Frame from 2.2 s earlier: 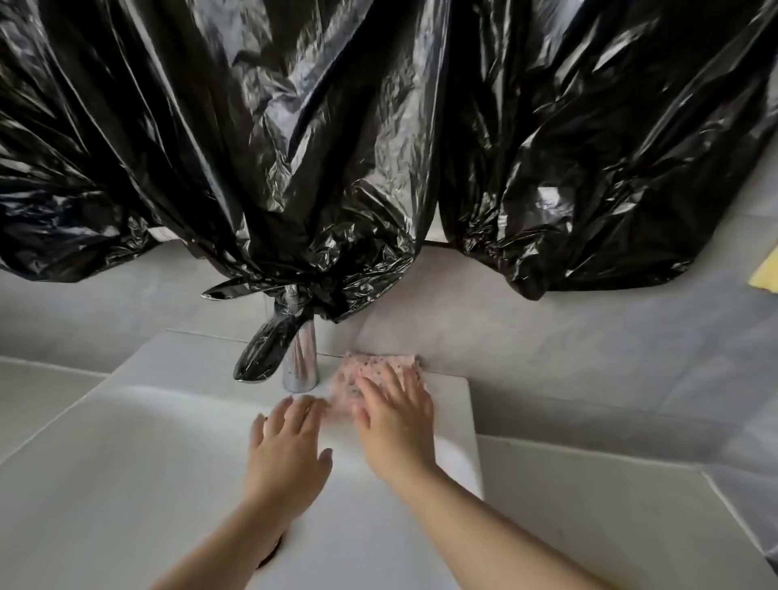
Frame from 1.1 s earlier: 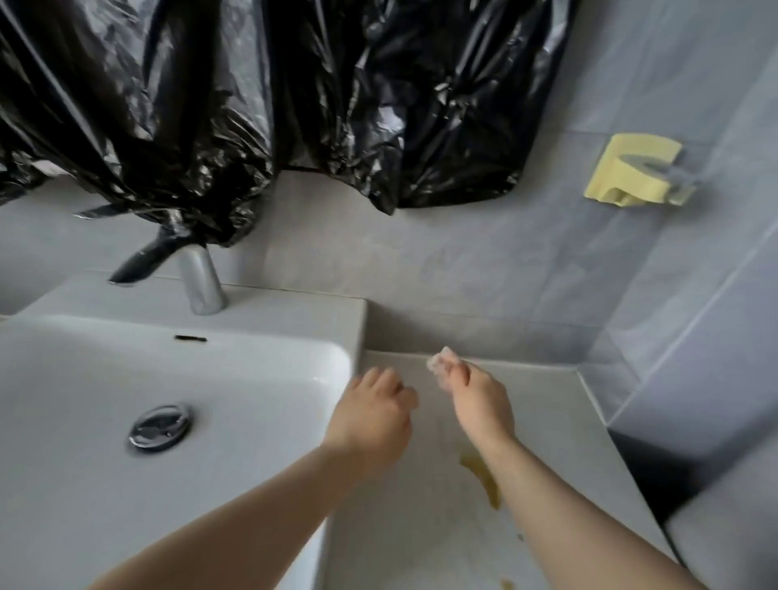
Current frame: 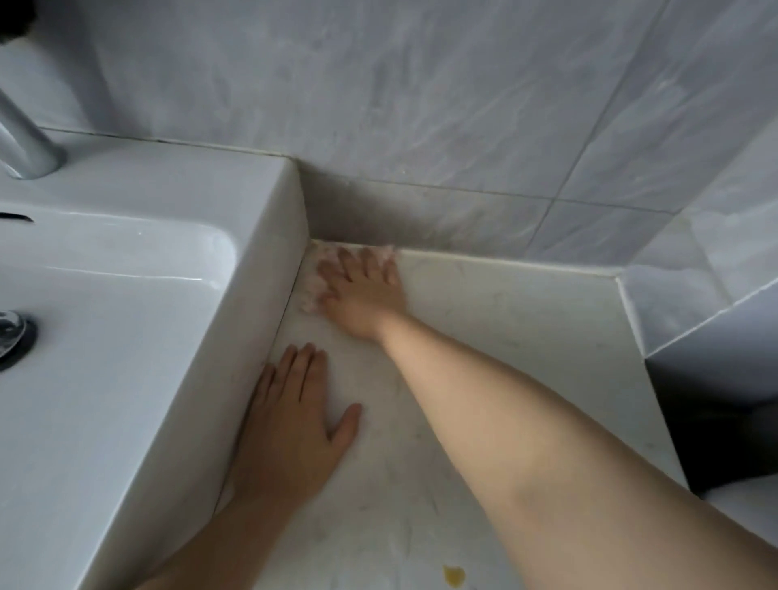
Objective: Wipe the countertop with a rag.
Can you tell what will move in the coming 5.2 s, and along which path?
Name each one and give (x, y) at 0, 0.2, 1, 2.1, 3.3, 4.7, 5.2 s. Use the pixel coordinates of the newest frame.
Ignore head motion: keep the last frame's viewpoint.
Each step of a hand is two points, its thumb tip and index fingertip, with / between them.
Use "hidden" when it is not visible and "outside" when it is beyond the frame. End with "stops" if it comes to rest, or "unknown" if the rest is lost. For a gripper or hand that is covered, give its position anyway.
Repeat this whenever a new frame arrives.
pink patterned rag: (350, 270) (339, 267) (381, 298) (576, 308) (532, 361) (528, 489) (446, 430)
left hand: (351, 407)/(314, 366) (352, 406)/(315, 365) (355, 393)/(311, 367) (347, 406)/(313, 371) (333, 403)/(306, 377) (340, 496)/(310, 424) (337, 513)/(313, 414)
right hand: (324, 287)/(324, 257) (316, 282)/(314, 252) (352, 313)/(350, 274) (529, 304)/(542, 282) (520, 381)/(511, 326) (499, 510)/(489, 447) (429, 468)/(402, 409)

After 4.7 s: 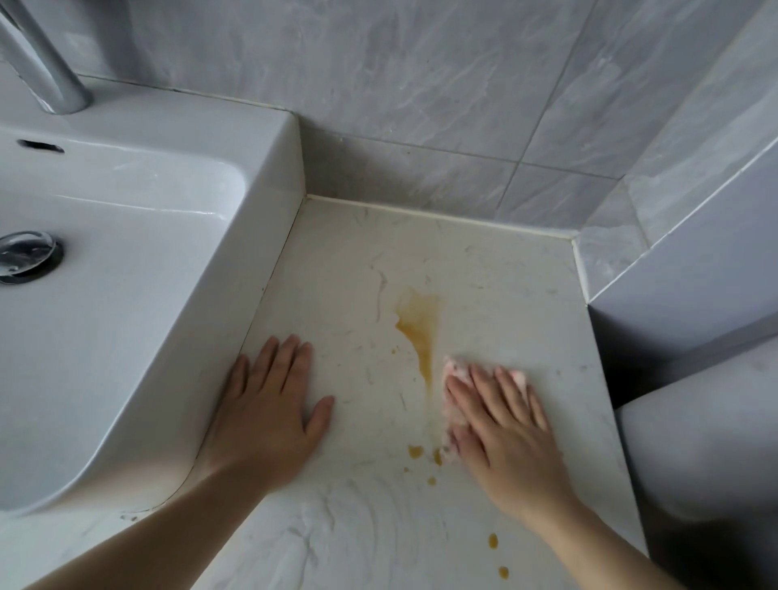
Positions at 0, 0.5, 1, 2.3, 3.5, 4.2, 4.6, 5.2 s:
pink patterned rag: (481, 397) (416, 349) (397, 308) (302, 295) (469, 340) (433, 405) (448, 400) (451, 445)
left hand: (326, 391)/(302, 342) (324, 395)/(305, 329) (324, 392)/(305, 335) (288, 416)/(278, 391) (287, 414)/(277, 383) (285, 417)/(273, 387) (286, 416)/(273, 386) (298, 417)/(283, 386)
right hand: (456, 410)/(453, 368) (401, 376)/(381, 334) (364, 334)/(358, 301) (264, 306)/(273, 267) (428, 351)/(442, 314) (415, 438)/(414, 391) (416, 447)/(415, 402) (434, 460)/(429, 415)

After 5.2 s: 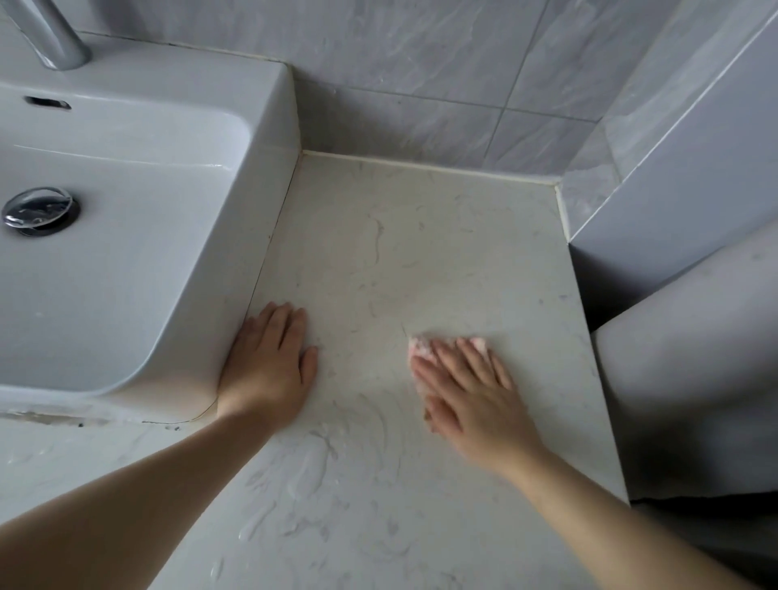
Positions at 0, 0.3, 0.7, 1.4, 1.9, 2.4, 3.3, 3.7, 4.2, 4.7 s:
pink patterned rag: (447, 364) (472, 337) (536, 248) (522, 367) (467, 473) (424, 435) (373, 382) (288, 326) (401, 353) (474, 405)
left hand: (311, 346)/(294, 324) (320, 352)/(300, 303) (326, 352)/(300, 310) (325, 353)/(296, 313) (311, 401)/(294, 359) (262, 465)/(271, 411) (219, 487)/(248, 432) (217, 487)/(236, 436) stops
right hand: (432, 376)/(427, 341) (445, 361)/(447, 322) (506, 256)/(508, 232) (495, 397)/(492, 359) (434, 505)/(434, 455) (400, 450)/(409, 400) (337, 411)/(343, 364) (246, 338)/(254, 295) (344, 363)/(360, 327) (427, 401)/(450, 367)

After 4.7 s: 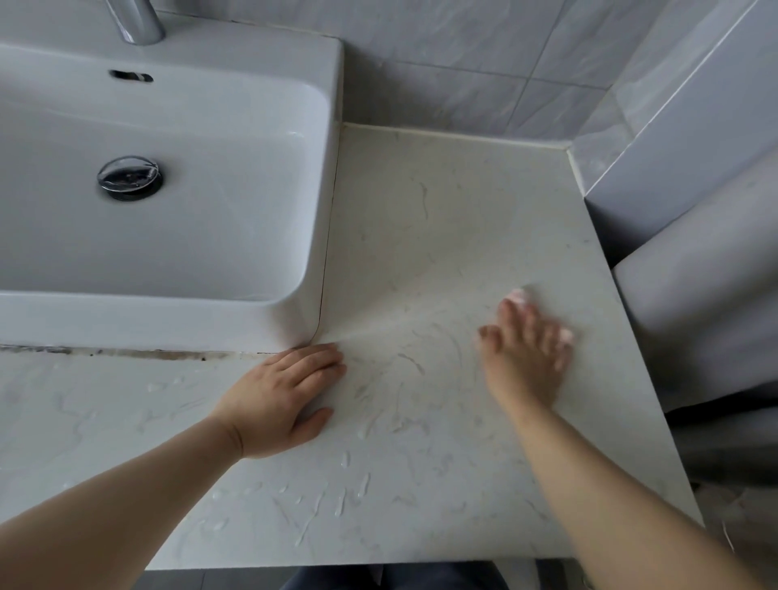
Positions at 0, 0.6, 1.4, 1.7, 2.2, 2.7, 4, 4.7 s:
pink patterned rag: (528, 327) (503, 341) (348, 348) (503, 359) (550, 383) (506, 358) (597, 456) (638, 447)
left hand: (334, 398)/(333, 366) (340, 393)/(337, 363) (284, 396)/(276, 366) (288, 398)/(281, 367) (290, 402)/(281, 365) (308, 406)/(286, 365) stops
right hand: (489, 326)/(501, 302) (462, 347)/(475, 317) (313, 380)/(322, 342) (455, 374)/(467, 339) (519, 390)/(528, 348) (487, 381)/(491, 341) (555, 468)/(551, 429) (597, 444)/(598, 408)

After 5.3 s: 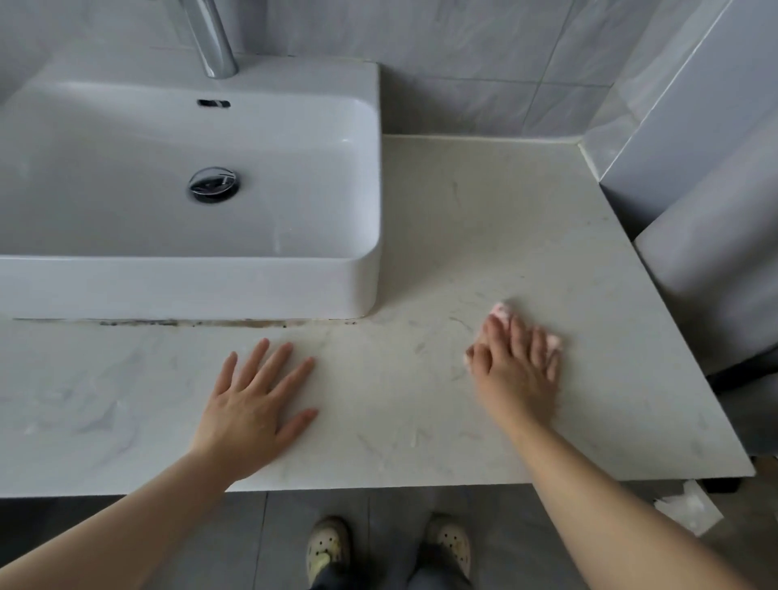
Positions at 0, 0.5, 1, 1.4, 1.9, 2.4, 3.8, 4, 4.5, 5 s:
pink patterned rag: (514, 342) (435, 337) (391, 333) (414, 333) (425, 354) (435, 326) (461, 385) (321, 393) (273, 367) (254, 355)
left hand: (308, 401)/(301, 362) (286, 405)/(277, 358) (285, 406)/(275, 363) (285, 405)/(274, 362) (281, 402)/(268, 357) (277, 397)/(261, 360) (254, 399)/(260, 345) (251, 407)/(264, 344) (218, 407)/(189, 323) (188, 433)/(188, 328)
right hand: (468, 352)/(479, 319) (396, 343)/(414, 312) (348, 356)/(363, 322) (376, 361)/(388, 327) (382, 365)/(405, 330) (388, 333)/(406, 302) (413, 389)/(438, 360) (277, 420)/(298, 381) (229, 397)/(248, 349) (205, 376)/(236, 339)

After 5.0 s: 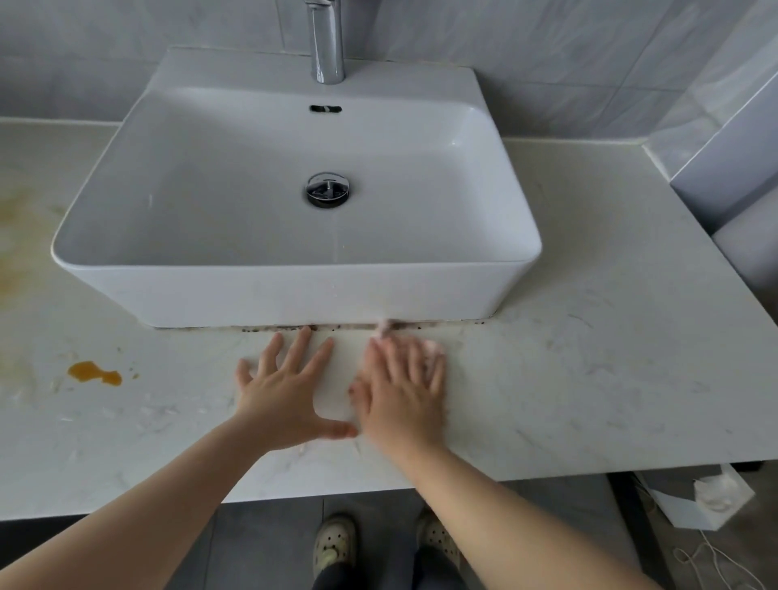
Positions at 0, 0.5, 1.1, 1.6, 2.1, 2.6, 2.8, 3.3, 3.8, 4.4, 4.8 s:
pink patterned rag: (400, 358) (388, 356) (430, 389) (382, 395) (442, 373) (383, 372) (478, 348) (447, 355) (378, 354) (444, 363) (365, 372)
left hand: (360, 435)/(328, 333) (345, 437)/(329, 333) (334, 449)/(320, 347) (319, 476)/(318, 352) (321, 473)/(316, 347) (325, 469)/(297, 339) (327, 465)/(293, 338) (234, 462)/(233, 335) (230, 450)/(216, 332) (225, 460)/(218, 332) (231, 455)/(218, 332)
right hand: (362, 380)/(373, 342) (355, 376)/(362, 331) (396, 411)/(404, 366) (372, 415)/(383, 376) (411, 400)/(417, 358) (376, 399)/(379, 359) (439, 356)/(461, 320) (410, 353)/(441, 326) (347, 364)/(372, 326) (395, 371)/(425, 340) (342, 397)/(361, 350)

